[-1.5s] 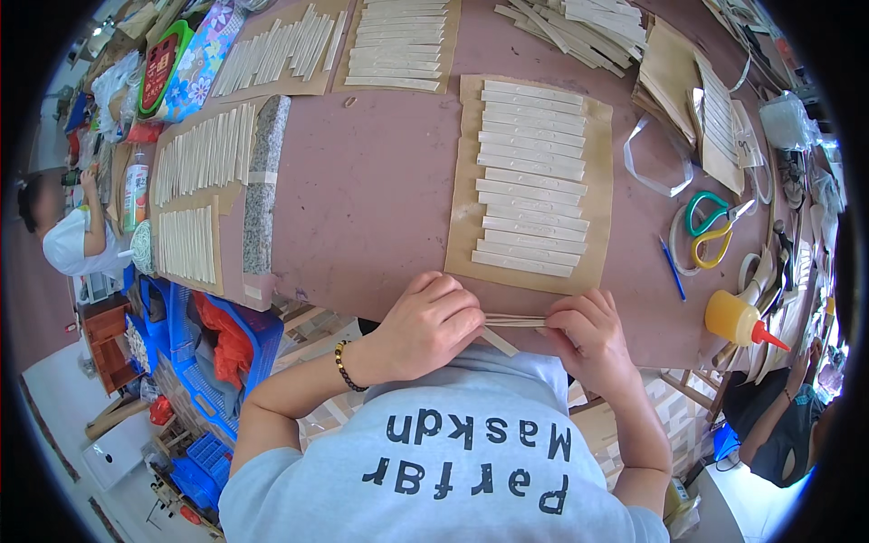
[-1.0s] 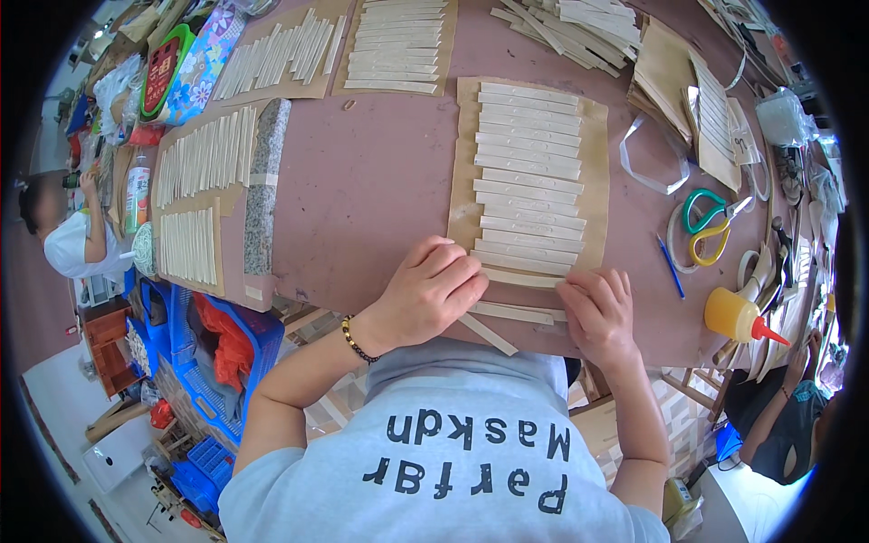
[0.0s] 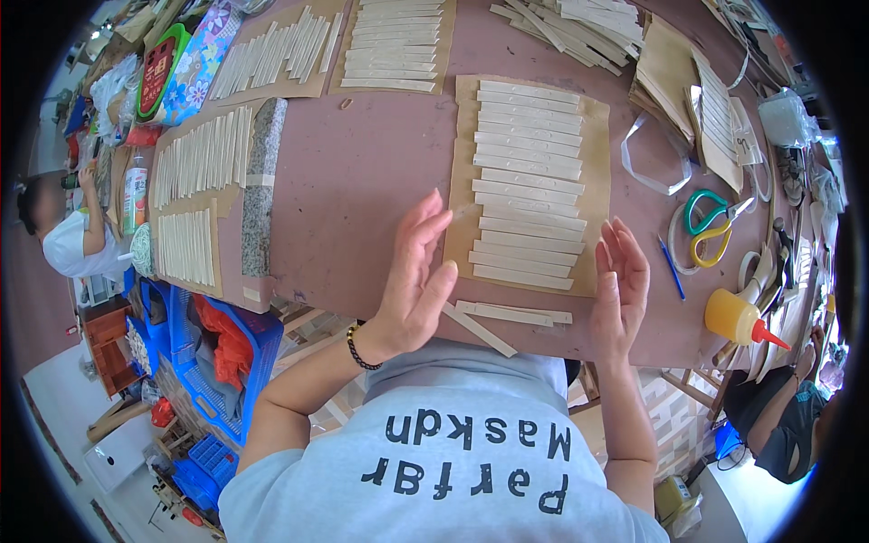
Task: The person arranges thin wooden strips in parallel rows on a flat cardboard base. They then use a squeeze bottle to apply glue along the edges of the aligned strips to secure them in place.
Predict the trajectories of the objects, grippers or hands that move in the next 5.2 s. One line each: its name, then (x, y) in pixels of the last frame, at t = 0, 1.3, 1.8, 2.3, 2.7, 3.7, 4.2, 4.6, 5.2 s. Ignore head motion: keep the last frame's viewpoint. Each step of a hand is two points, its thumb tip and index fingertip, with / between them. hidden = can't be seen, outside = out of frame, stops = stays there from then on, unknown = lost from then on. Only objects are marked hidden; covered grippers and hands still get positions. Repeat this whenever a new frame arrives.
left hand: (451, 270)/(448, 211) (504, 308)/(502, 231) unknown

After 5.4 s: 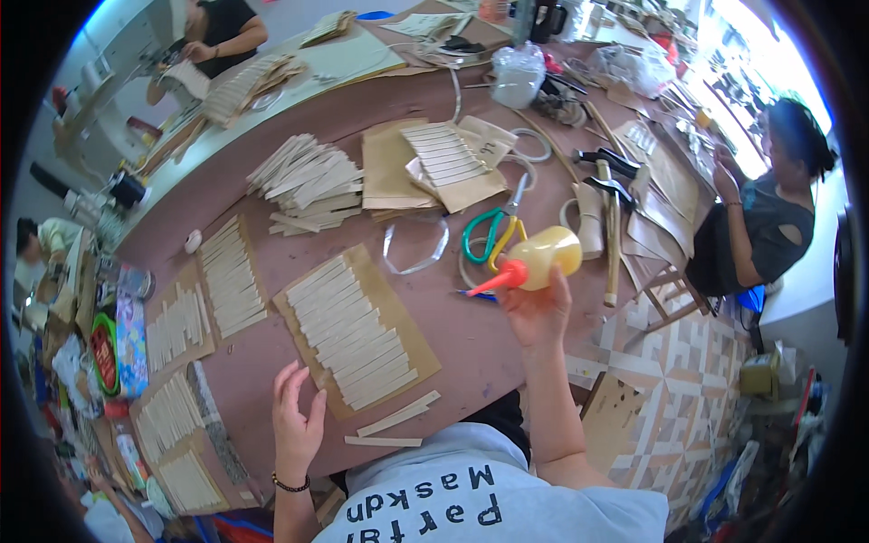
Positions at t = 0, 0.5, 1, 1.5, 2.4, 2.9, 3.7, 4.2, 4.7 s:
yellow glue squeeze bottle with red nozzle: (542, 259) (452, 245) (430, 244) (656, 276) (649, 276) (640, 289) (653, 275) (646, 263) (641, 248)
left hand: (320, 394)/(305, 371) (310, 365)/(295, 342) (304, 360)/(291, 337) (336, 359)/(331, 334) (576, 257)/(564, 247) (587, 251)/(586, 246) (583, 250)/(580, 244) (572, 254)/(570, 249) (580, 264)/(577, 260)
right hand: (560, 267)/(531, 244) (454, 252)/(434, 222) (430, 249)/(419, 227) (653, 266)/(658, 257) (638, 270)/(649, 264) (613, 286)/(643, 270) (645, 278)/(648, 257) (642, 263)/(636, 251) (646, 241)/(626, 237)

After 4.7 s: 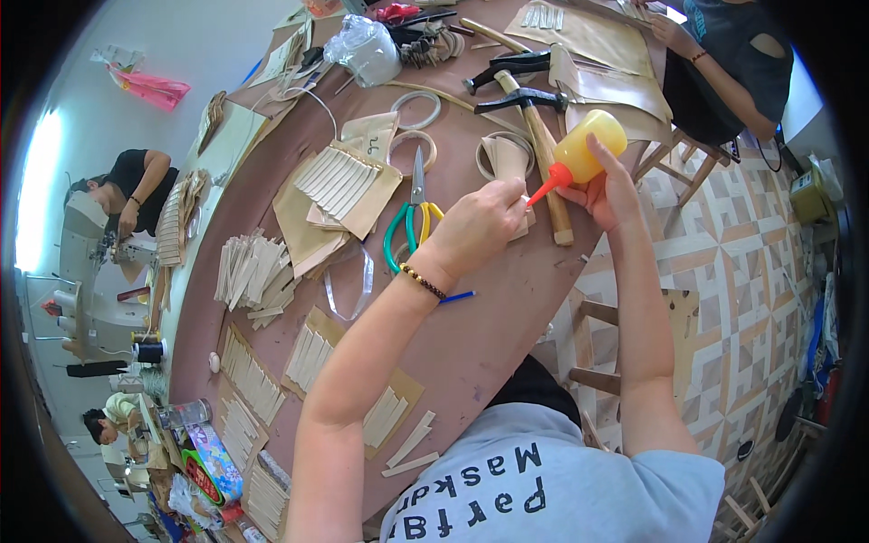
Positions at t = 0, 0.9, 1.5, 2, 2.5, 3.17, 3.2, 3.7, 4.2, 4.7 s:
yellow glue squeeze bottle with red nozzle: (588, 149) (587, 164) (307, 302) (289, 334) (291, 336) (290, 339) (291, 338) (315, 291) (318, 288) (304, 313)
left hand: (520, 212)/(516, 209) (341, 364)/(339, 370) (321, 397)/(310, 390) (328, 383)/(311, 377) stops
right hand: (593, 136)/(572, 141) (611, 165)/(563, 142) (304, 326)/(293, 273) (289, 358)/(279, 319) (291, 358)/(280, 322) (290, 358)/(278, 323) (291, 357)/(278, 322) (314, 311)/(303, 274) (315, 306)/(307, 271) (303, 332)/(292, 297)

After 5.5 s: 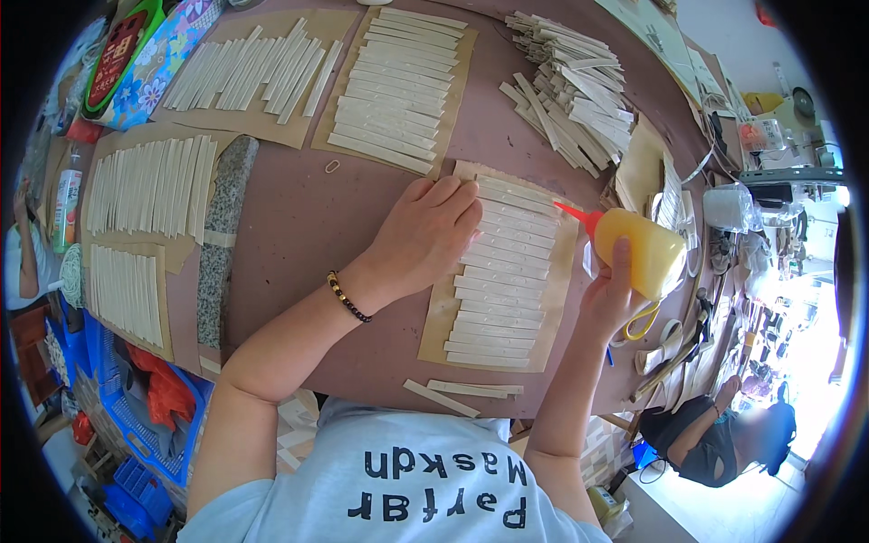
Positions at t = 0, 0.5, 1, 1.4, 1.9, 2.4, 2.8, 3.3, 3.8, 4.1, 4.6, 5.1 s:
yellow glue squeeze bottle with red nozzle: (637, 250) (581, 214) (636, 251) (669, 280) (621, 248) (675, 288) (588, 241) (579, 234) (572, 236) (571, 231) (621, 255) (597, 240)
right hand: (617, 238)/(641, 229) (552, 204)/(583, 183) (619, 241)/(642, 232) (668, 272)/(670, 250) (610, 237)/(631, 229) (672, 277)/(681, 257) (563, 230)/(591, 207) (544, 224)/(580, 198) (542, 226)/(574, 203) (542, 222)/(573, 200) (602, 244)/(627, 234) (570, 225)/(599, 211)

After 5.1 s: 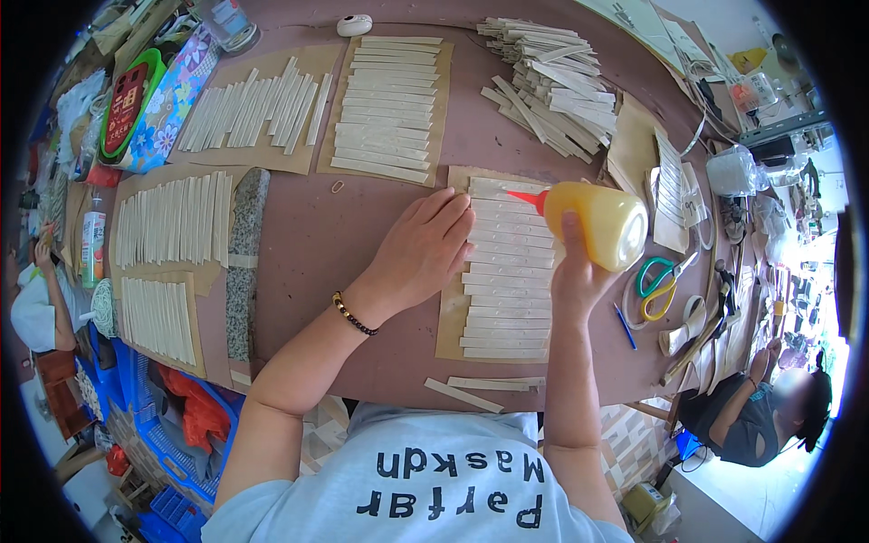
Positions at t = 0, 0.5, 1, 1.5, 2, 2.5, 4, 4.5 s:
yellow glue squeeze bottle with red nozzle: (593, 221) (616, 229) (642, 243) (623, 233) (679, 268) (612, 242) (612, 240) (630, 245)
right hand: (564, 211)/(592, 193) (590, 219)/(616, 205) (628, 231)/(642, 221) (621, 221)/(626, 213) (692, 267)/(682, 244) (601, 236)/(614, 217) (588, 231)/(614, 212) (609, 233)/(632, 222)

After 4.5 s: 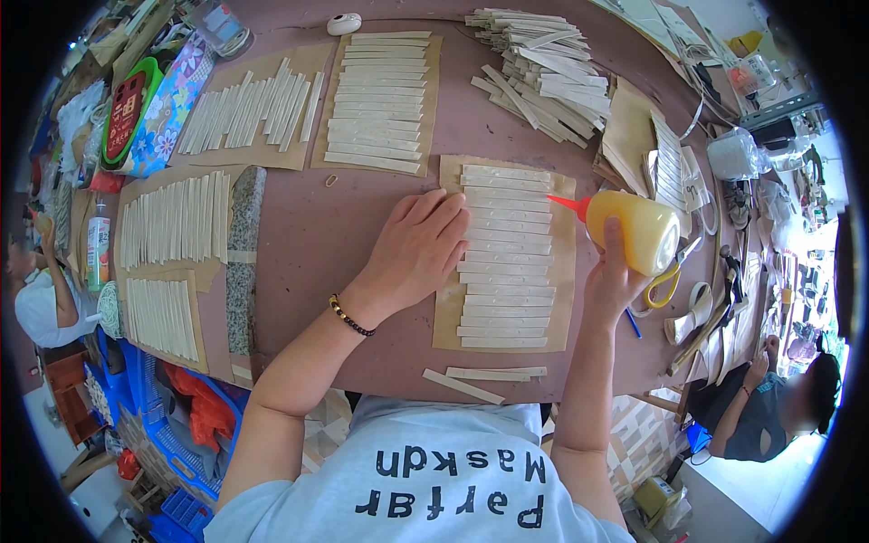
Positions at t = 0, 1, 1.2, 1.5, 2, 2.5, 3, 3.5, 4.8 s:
yellow glue squeeze bottle with red nozzle: (630, 229) (594, 217) (621, 226) (648, 242) (614, 232) (564, 215) (569, 217) (587, 222) (583, 218)
right hand: (608, 218)/(631, 206) (566, 209)/(592, 190) (598, 218)/(625, 202) (635, 231)/(650, 219) (607, 224)/(613, 206) (538, 209)/(561, 188) (541, 211)/(563, 191) (557, 217)/(580, 198) (556, 211)/(576, 197)

